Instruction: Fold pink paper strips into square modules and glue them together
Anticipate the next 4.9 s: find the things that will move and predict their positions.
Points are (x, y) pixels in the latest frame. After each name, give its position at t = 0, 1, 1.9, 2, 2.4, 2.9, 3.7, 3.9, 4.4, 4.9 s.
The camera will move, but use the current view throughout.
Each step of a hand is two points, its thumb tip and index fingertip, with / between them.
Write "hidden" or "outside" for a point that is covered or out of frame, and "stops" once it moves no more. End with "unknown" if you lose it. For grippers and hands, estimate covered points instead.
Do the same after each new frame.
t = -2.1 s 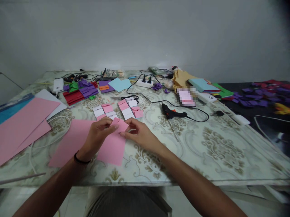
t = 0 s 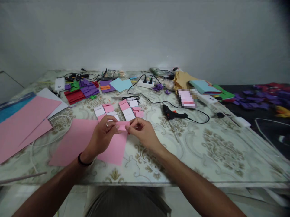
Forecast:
small folded pink paper module: (121, 126) (122, 126) (121, 128) (121, 127) (122, 125) (122, 126) (124, 131) stops
left hand: (121, 125)/(117, 123) (125, 130)/(121, 129) (121, 127)/(122, 127) (124, 132)/(123, 125) (120, 129)/(123, 124) (121, 131)/(116, 131) (122, 128)/(123, 130) (125, 132)/(123, 138) (124, 130)/(123, 140) unknown
right hand: (123, 127)/(131, 130) (120, 129)/(126, 132) (122, 131)/(123, 125) (123, 131)/(123, 126) (125, 127)/(123, 122) (126, 129)/(124, 126) (125, 125)/(127, 128) (125, 125)/(127, 129) (124, 127)/(126, 132) (125, 129)/(130, 118)

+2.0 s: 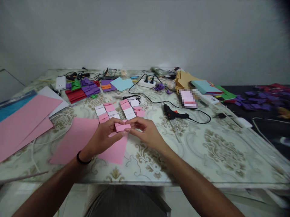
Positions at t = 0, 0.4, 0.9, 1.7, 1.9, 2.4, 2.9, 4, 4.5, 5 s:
small folded pink paper module: (122, 127) (123, 125) (123, 125) (125, 130) (125, 130) (126, 131) (126, 132) (121, 130) (123, 128) (123, 131)
left hand: (125, 131)/(125, 124) (121, 128)/(125, 123) (123, 130)/(117, 131) (123, 127)/(124, 130) (126, 131)/(124, 138) (125, 130)/(124, 139) unknown
right hand: (124, 130)/(125, 125) (127, 126)/(125, 121) (128, 128)/(126, 125) (126, 124)/(128, 127) (127, 125)/(128, 129) (126, 126)/(127, 132) (126, 129)/(131, 118) (122, 129)/(125, 132) (123, 129)/(130, 135) (125, 131)/(131, 135)

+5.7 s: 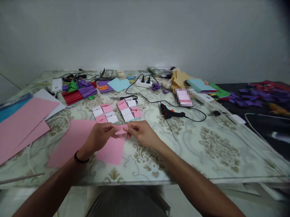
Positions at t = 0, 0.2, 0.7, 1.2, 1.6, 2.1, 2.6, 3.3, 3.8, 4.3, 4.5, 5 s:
small folded pink paper module: (121, 130) (120, 130) (122, 121) (122, 126) (127, 133) (129, 130) (129, 131) (124, 126) (125, 127) stops
black hot glue gun: (168, 112) (168, 112) (168, 113) (178, 105) (137, 123) (142, 123) (141, 122) (150, 129) (149, 131) (150, 131) (150, 130) (150, 128)
left hand: (121, 129)/(119, 133) (122, 130)/(120, 129) (120, 124)/(121, 124) (119, 129)/(121, 130) (131, 142)/(125, 137) (124, 132)/(126, 125) (128, 139)/(130, 124) (122, 135)/(124, 117) (123, 136)/(126, 119) stops
right hand: (121, 129)/(128, 138) (132, 126)/(134, 133) (175, 119)/(171, 111) (161, 110)/(164, 111) (126, 133)/(131, 131) (130, 130)/(136, 130) (132, 126)/(134, 129) (140, 135)/(148, 138) (139, 140)/(148, 140) (140, 139)/(146, 140) (141, 139)/(144, 140) (140, 135)/(149, 137)

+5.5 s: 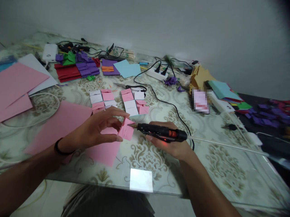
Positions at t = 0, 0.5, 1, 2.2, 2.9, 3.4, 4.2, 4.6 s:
small folded pink paper module: (126, 129) (127, 129) (126, 128) (135, 134) (134, 128) (132, 130) (130, 129) (125, 125)
black hot glue gun: (162, 133) (162, 131) (160, 130) (157, 122) (155, 125) (154, 126) (157, 122) (161, 114)
left hand: (121, 140)/(132, 117) (121, 140)/(131, 117) (121, 138)/(131, 116) (127, 143)/(135, 131) (129, 136)/(131, 126) (130, 135)/(125, 132) (130, 130)/(125, 139) (126, 124)/(120, 132)
right hand: (145, 136)/(155, 141) (144, 133)/(154, 139) (144, 133)/(157, 139) (141, 130)/(145, 130) (134, 136)/(134, 130) (129, 135)/(139, 129) (134, 130)/(142, 127) (158, 120)/(160, 120)

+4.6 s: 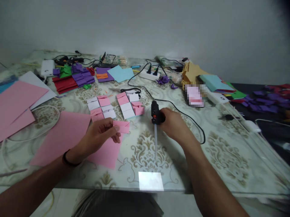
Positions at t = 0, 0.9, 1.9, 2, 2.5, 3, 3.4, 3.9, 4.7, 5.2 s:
small folded pink paper module: (121, 127) (127, 132) (126, 137) (126, 138) (126, 138) (126, 135) (125, 139) (124, 137) (122, 128) (121, 123)
black hot glue gun: (156, 113) (153, 116) (153, 116) (153, 116) (153, 116) (153, 116) (153, 116) (151, 116) (173, 109) (147, 131)
right hand: (154, 120)/(157, 118) (132, 138)/(130, 134) (129, 136)/(134, 130) (129, 136)/(134, 130) (128, 135)/(131, 136) (130, 134)/(129, 134) (128, 140)/(126, 135) (154, 117)/(151, 113) (157, 112)/(158, 114) (137, 134)/(144, 137)

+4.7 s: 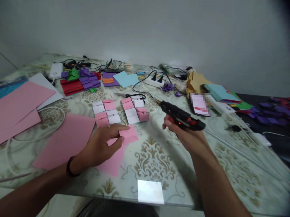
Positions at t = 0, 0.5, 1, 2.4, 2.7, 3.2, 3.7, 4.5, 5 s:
small folded pink paper module: (128, 134) (127, 129) (127, 129) (126, 127) stops
black hot glue gun: (181, 118) (155, 140) (150, 142) (153, 138) (154, 138) (157, 136) (157, 134) (151, 138) (159, 121)
left hand: (122, 137)/(131, 129) (121, 136)/(127, 123) (122, 136)/(127, 123) (119, 134)/(125, 121) (119, 133)/(125, 120) (118, 133)/(125, 121) (118, 133)/(124, 121) (118, 133)/(124, 120) (125, 138)/(125, 120)
right hand: (164, 120)/(165, 122) (143, 141)/(151, 145) (142, 144)/(148, 146) (143, 139)/(151, 144) (144, 138)/(152, 144) (146, 137)/(155, 142) (147, 135)/(157, 140) (142, 138)/(148, 142) (158, 127)/(159, 125)

